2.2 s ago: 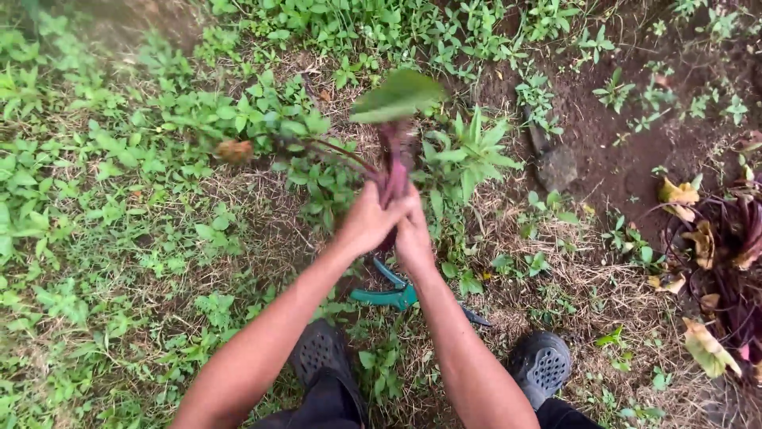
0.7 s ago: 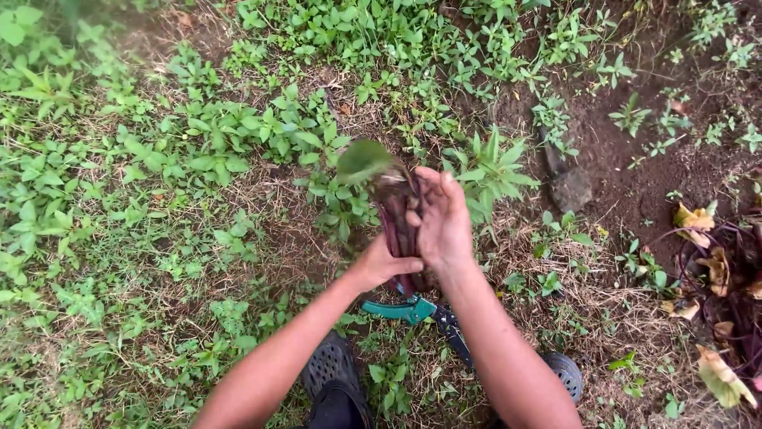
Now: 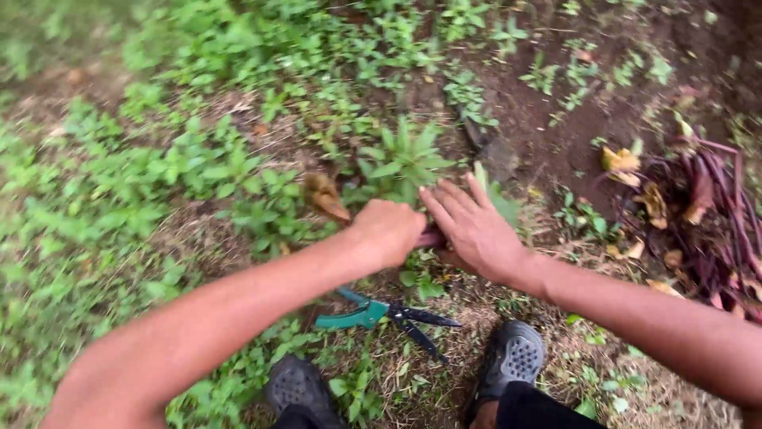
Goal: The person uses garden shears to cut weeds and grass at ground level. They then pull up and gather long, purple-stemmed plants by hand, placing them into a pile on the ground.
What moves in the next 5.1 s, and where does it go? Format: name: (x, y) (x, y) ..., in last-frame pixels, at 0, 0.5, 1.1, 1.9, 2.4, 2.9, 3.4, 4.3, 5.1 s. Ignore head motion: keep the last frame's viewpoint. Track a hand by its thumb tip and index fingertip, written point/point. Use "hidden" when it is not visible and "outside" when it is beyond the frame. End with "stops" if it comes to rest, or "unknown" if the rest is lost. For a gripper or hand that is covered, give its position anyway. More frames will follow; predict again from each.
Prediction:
bunch of purple-stemmed plants: (426, 236) (582, 235) (724, 206) (660, 218) stops
teal-handled garden shears: (388, 311) (388, 311) (388, 311) (388, 311) (388, 311) (391, 312) (407, 274) (438, 213) (594, 272)
left hand: (400, 243)/(407, 238) (563, 218)/(586, 208) (736, 182)/(758, 180) (651, 182)/(665, 170) (421, 219)/(430, 219) (373, 315)/(382, 300) (411, 298)/(391, 259) (456, 224)/(462, 194) (506, 249)/(510, 242)
right hand: (446, 257)/(423, 197) (592, 259)/(610, 244) (731, 221)/(747, 198) (690, 228)/(705, 189) (470, 264)/(468, 250) (404, 327)/(405, 304) (403, 281)/(394, 266) (453, 250)/(474, 206) (607, 304)/(621, 299)

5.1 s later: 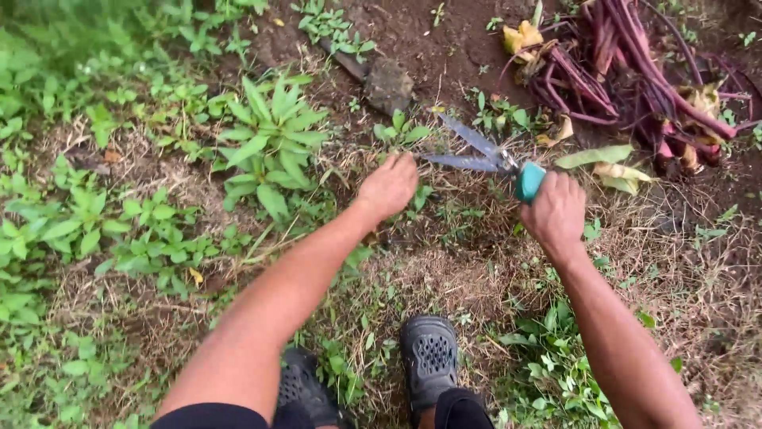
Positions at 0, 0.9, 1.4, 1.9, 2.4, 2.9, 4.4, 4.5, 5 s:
teal-handled garden shears: (512, 169) (431, 160) (513, 175) (472, 187) (484, 179) (450, 225) (411, 200) (397, 205) (389, 206)
left hand: (407, 184)/(411, 173) (394, 146)/(392, 148) (429, 199)/(428, 180) (412, 190)/(418, 185) (391, 186)/(397, 178) (344, 255)/(334, 245) (322, 225)/(318, 220) (320, 222)/(318, 220) (312, 220)/(316, 216)
right hand: (533, 198)/(545, 188) (464, 178)/(468, 168) (536, 206)/(545, 186) (505, 210)/(507, 200) (512, 212)/(516, 194) (489, 247)/(489, 227) (446, 222)/(445, 205) (433, 221)/(431, 206) (431, 224)/(429, 208)

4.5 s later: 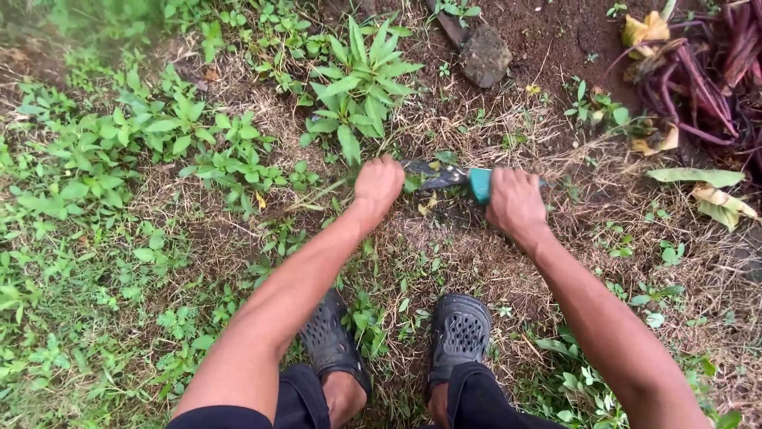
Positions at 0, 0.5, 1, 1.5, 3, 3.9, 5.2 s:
teal-handled garden shears: (464, 179) (456, 178) (428, 172) (461, 168) (488, 135) (421, 100) (411, 98)
green weed with long narrow leaves: (362, 80) (362, 80) (362, 80) (362, 80) (361, 71) (334, 86) (298, 90)
left hand: (388, 174)/(385, 173) (381, 170)/(385, 168) (370, 172)/(381, 163) (354, 155)/(363, 144) (386, 114)/(396, 92) (360, 99)/(350, 99) (326, 93)/(319, 96)
right hand: (498, 203)/(500, 186) (495, 205)/(497, 188) (468, 190)/(466, 174) (497, 200)/(500, 177) (519, 166)/(518, 156) (455, 126)/(458, 110) (445, 101)/(452, 101)

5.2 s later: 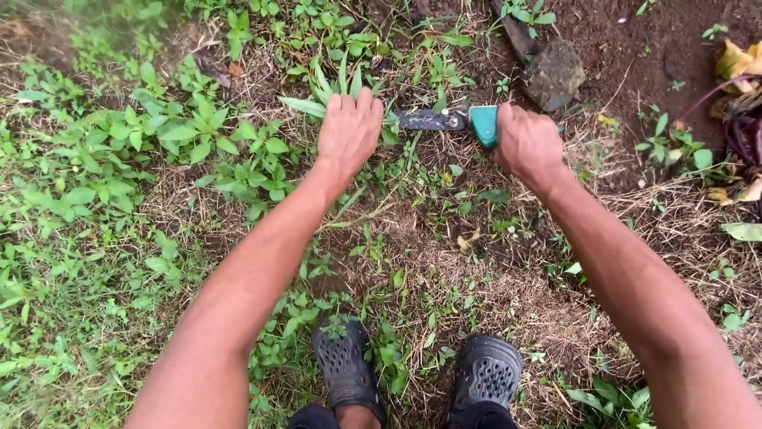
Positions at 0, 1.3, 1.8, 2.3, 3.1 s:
teal-handled garden shears: (463, 120) (501, 147) (450, 158) (474, 165) (502, 191)
green weed with long narrow leaves: (337, 101) (338, 148) (340, 161) (336, 169) (297, 183)
left hand: (369, 110)/(360, 111) (369, 176)/(361, 181) (375, 176)/(376, 183) (394, 194)/(369, 180) (294, 153)/(284, 125)
right hand: (503, 129)/(510, 129) (540, 182)/(550, 153) (497, 181)/(499, 167) (517, 195)/(523, 177) (534, 207)/(543, 203)

